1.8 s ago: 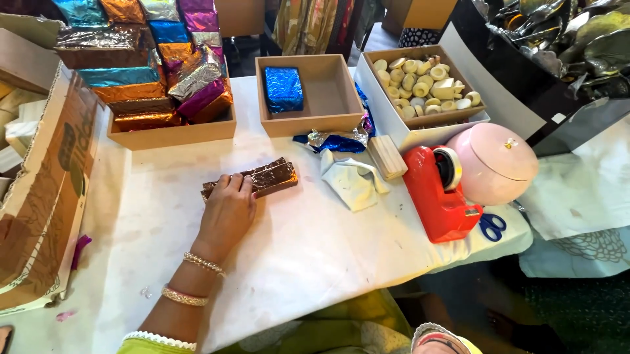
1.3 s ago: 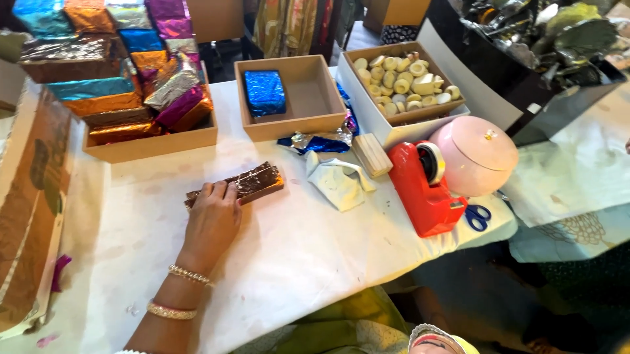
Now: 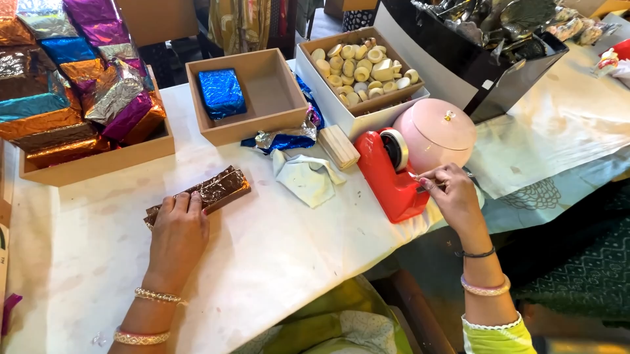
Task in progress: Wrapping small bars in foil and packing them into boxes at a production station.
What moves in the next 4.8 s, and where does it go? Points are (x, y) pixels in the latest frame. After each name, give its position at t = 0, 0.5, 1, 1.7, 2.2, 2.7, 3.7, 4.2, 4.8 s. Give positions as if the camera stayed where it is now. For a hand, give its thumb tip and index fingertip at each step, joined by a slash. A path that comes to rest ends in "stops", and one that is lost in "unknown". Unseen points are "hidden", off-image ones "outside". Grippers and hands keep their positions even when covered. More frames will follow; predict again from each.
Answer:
brown foil-wrapped bar: (202, 197) (202, 197) (202, 197) (202, 197) (202, 197) (202, 197) (200, 191) (187, 171) (205, 164)
left hand: (203, 213)/(196, 194) (202, 209)/(192, 191) (204, 210)/(193, 189) (204, 210)/(194, 190) (207, 212)/(197, 192) (209, 212)/(200, 195) (206, 206)/(192, 185) (202, 195)/(166, 163) (209, 168)/(178, 148)
right hand: (422, 181)/(420, 177) (427, 180)/(426, 176) (431, 190)/(434, 189) (400, 210)/(404, 208) (215, 180)/(219, 174) (200, 178)/(205, 172) (222, 138)/(229, 135) (221, 193)/(241, 196) (217, 167)/(204, 141)

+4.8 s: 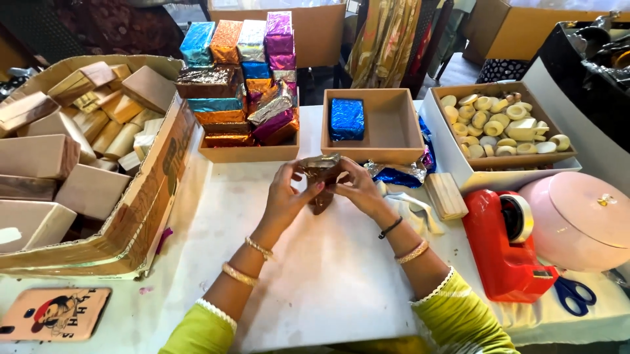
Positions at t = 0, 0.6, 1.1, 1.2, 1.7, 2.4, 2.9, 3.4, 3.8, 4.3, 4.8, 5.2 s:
brown foil-wrapped bar: (320, 181) (322, 181) (323, 184) (322, 184) (321, 185) (324, 186) (330, 185) (331, 183) (334, 184) (334, 180) (331, 188) (327, 190)
left hand: (322, 185)/(305, 162) (322, 169)/(319, 165) (322, 166)/(320, 167) (321, 166)/(319, 167) (314, 177)/(302, 175) (318, 183)/(318, 173) (328, 195)/(329, 175) (328, 196)/(329, 175) (331, 198)/(334, 177) (337, 195)/(335, 179) (327, 173)/(320, 155) (327, 172)/(326, 164)
right hand: (328, 186)/(325, 162) (328, 184)/(328, 168) (330, 176)/(337, 164) (328, 177)/(333, 165) (327, 179)/(323, 166) (330, 179)/(329, 156) (339, 169)/(329, 156) (341, 153)/(336, 151) (333, 167)/(333, 162) (335, 170)/(348, 153) (339, 173)/(339, 153) (337, 172)/(335, 164)

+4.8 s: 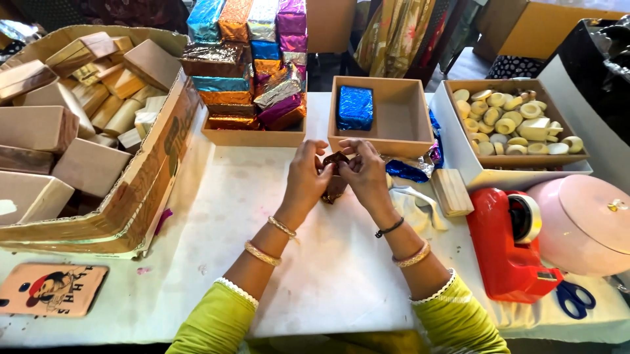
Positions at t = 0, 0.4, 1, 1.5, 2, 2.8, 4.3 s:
left hand: (332, 163)/(325, 145) (331, 162)/(331, 153) (324, 166)/(329, 162) (333, 177)/(338, 163) (333, 171)/(338, 156) stops
right hand: (343, 163)/(344, 142) (342, 162)/(340, 153) (341, 180)/(342, 164) (342, 176)/(344, 167) (472, 210)/(483, 202) (569, 253)/(564, 249) (554, 277)/(555, 278)

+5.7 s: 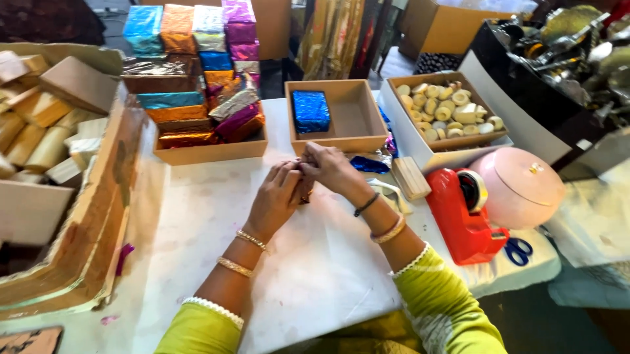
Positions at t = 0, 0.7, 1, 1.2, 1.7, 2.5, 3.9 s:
brown foil-wrapped bar: (304, 184) (306, 181) (305, 183) (305, 182) (291, 176) (285, 162) (280, 183)
left hand: (303, 185)/(301, 173) (301, 183)/(300, 162) (300, 184)/(297, 165) (299, 184)/(296, 165) (284, 178)/(273, 159) (267, 177)/(255, 159) (283, 175)/(275, 173)
right hand: (302, 163)/(309, 159) (305, 168)/(307, 155) (307, 173)/(304, 159) (303, 167)/(306, 157) (312, 150)/(304, 158) (298, 161)/(310, 130) (293, 162)/(295, 151)

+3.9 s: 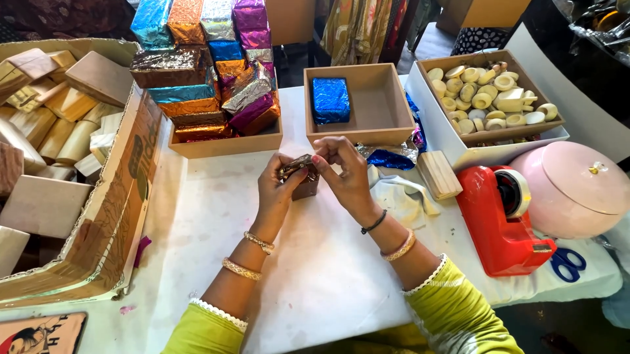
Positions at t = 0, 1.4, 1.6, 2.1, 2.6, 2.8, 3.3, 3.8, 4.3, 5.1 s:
left hand: (305, 170)/(297, 167) (283, 165)/(288, 162) (282, 171)/(278, 164) (293, 170)/(284, 172) (296, 176)/(297, 164) (302, 184)/(300, 165) (310, 187)/(308, 172) (304, 182)/(301, 167) (294, 165)/(276, 142) (297, 168)/(296, 162)
right hand: (315, 158)/(317, 146) (303, 183)/(301, 166) (309, 175)/(306, 162) (313, 175)/(301, 162) (311, 167)/(311, 148) (312, 164)/(314, 143) (304, 154)/(303, 147) (308, 159)/(314, 144) (306, 161)/(305, 139) (307, 160)/(299, 148)

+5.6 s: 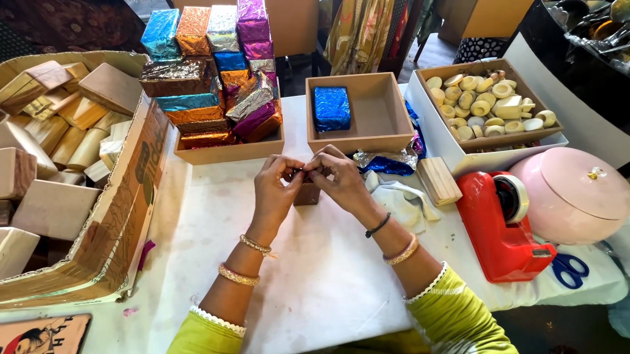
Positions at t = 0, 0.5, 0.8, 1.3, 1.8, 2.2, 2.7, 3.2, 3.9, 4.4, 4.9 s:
brown foil-wrapped bar: (306, 187) (307, 187) (307, 187) (308, 186) (307, 178) (308, 178) stops
left hand: (301, 172)/(299, 166) (303, 187)/(303, 168) (304, 188)/(302, 177) (302, 184)/(304, 172) (303, 181)/(303, 170) stops
right hand: (316, 174)/(309, 166) (311, 186)/(310, 170) (309, 187)/(312, 170) (311, 188)/(311, 170) (429, 190)/(435, 188) (434, 207)/(437, 206) (513, 215)/(517, 208) (536, 241)/(540, 239) (543, 237)/(548, 239) (544, 265)/(555, 261) (512, 275)/(516, 275)

